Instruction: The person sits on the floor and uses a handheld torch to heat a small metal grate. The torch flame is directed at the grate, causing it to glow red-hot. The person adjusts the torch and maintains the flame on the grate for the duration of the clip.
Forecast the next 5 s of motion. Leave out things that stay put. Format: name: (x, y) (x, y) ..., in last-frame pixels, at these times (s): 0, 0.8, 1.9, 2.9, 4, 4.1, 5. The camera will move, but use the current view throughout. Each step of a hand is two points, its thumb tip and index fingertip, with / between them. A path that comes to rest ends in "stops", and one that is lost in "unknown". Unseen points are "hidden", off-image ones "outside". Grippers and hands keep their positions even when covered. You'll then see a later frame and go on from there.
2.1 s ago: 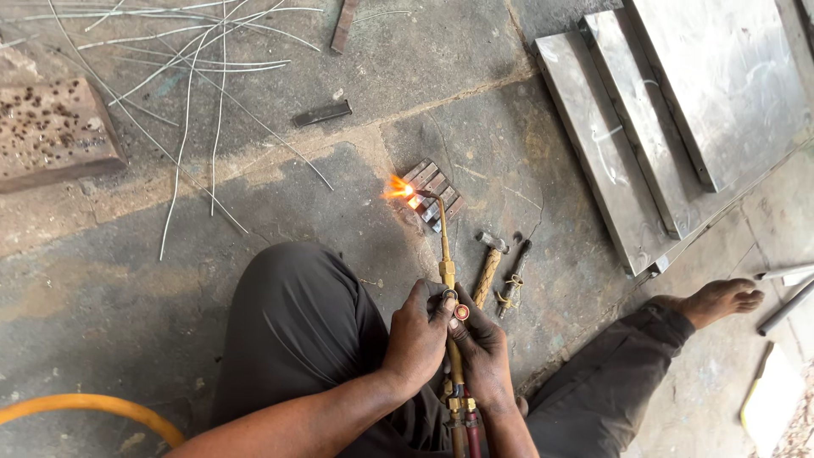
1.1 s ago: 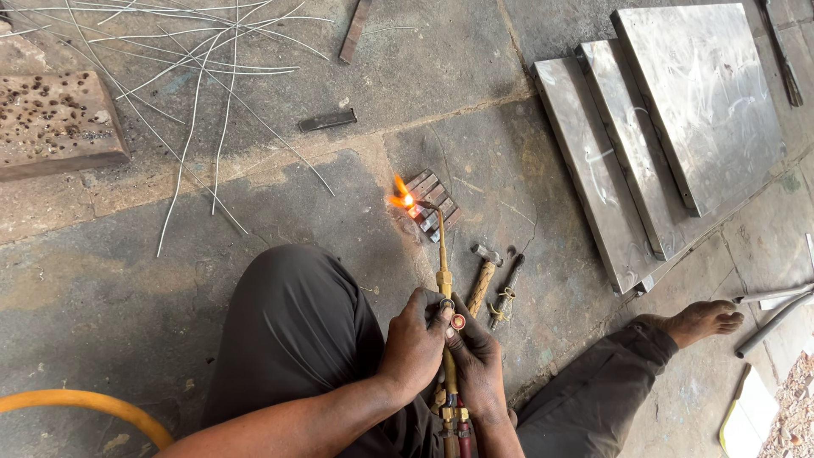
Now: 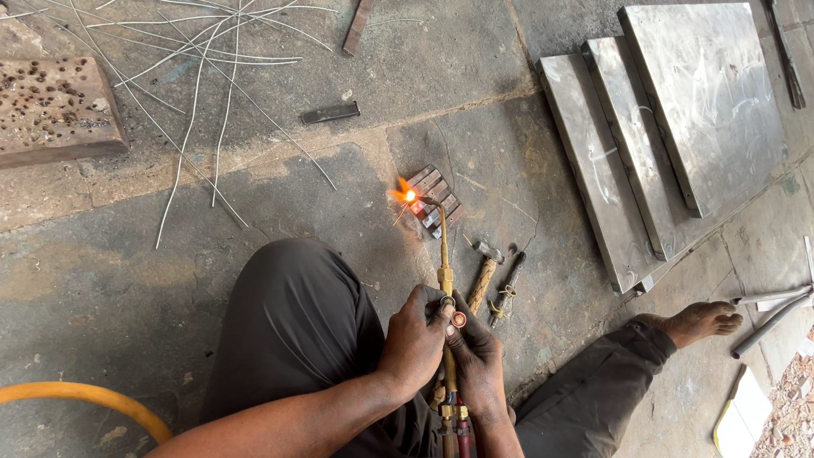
left hand: (450, 308)/(446, 305) (451, 307)/(447, 305) (449, 309)/(447, 308) (450, 309)/(447, 310) (425, 297)/(432, 308) stops

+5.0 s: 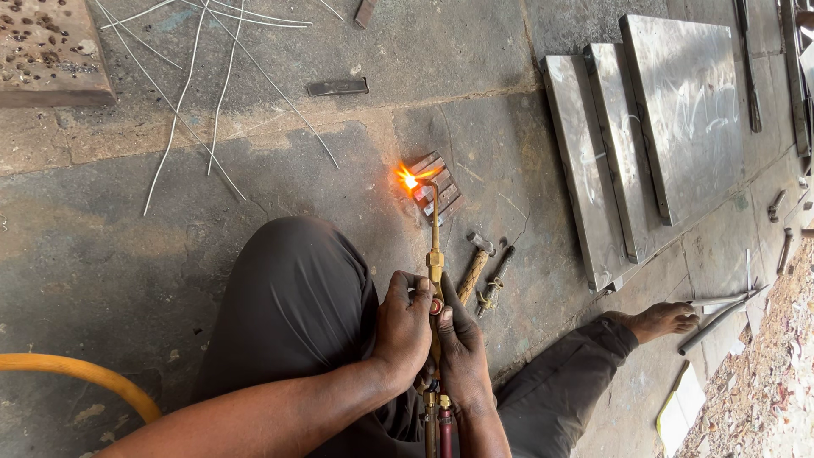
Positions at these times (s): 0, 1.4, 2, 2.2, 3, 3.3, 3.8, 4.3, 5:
right hand: (442, 306)/(444, 276) (450, 306)/(452, 282) (459, 306)/(453, 279) stops

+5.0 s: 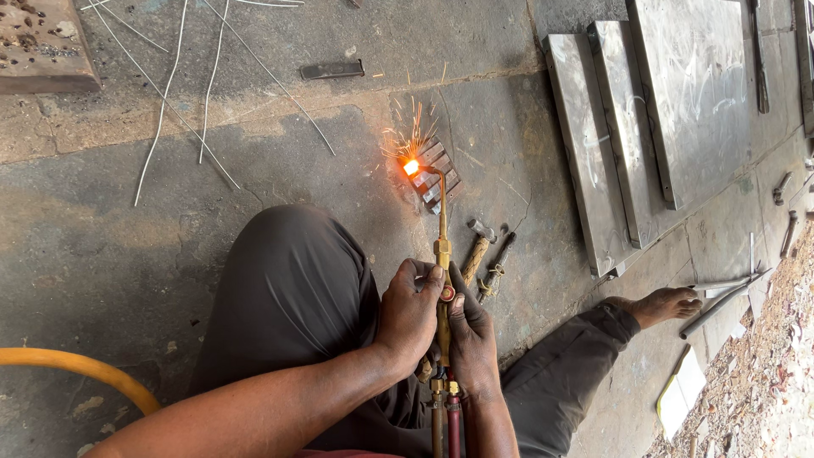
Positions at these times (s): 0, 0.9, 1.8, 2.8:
brass gas torch: (444, 286) (443, 284) (433, 305) (438, 298)
left hand: (438, 271)/(440, 278) (432, 271)/(436, 275) (422, 288)/(437, 283) (426, 281)/(446, 284)
right hand: (455, 296)/(450, 268) (449, 299)/(450, 274) (441, 320)/(439, 286) (443, 312)/(442, 282)

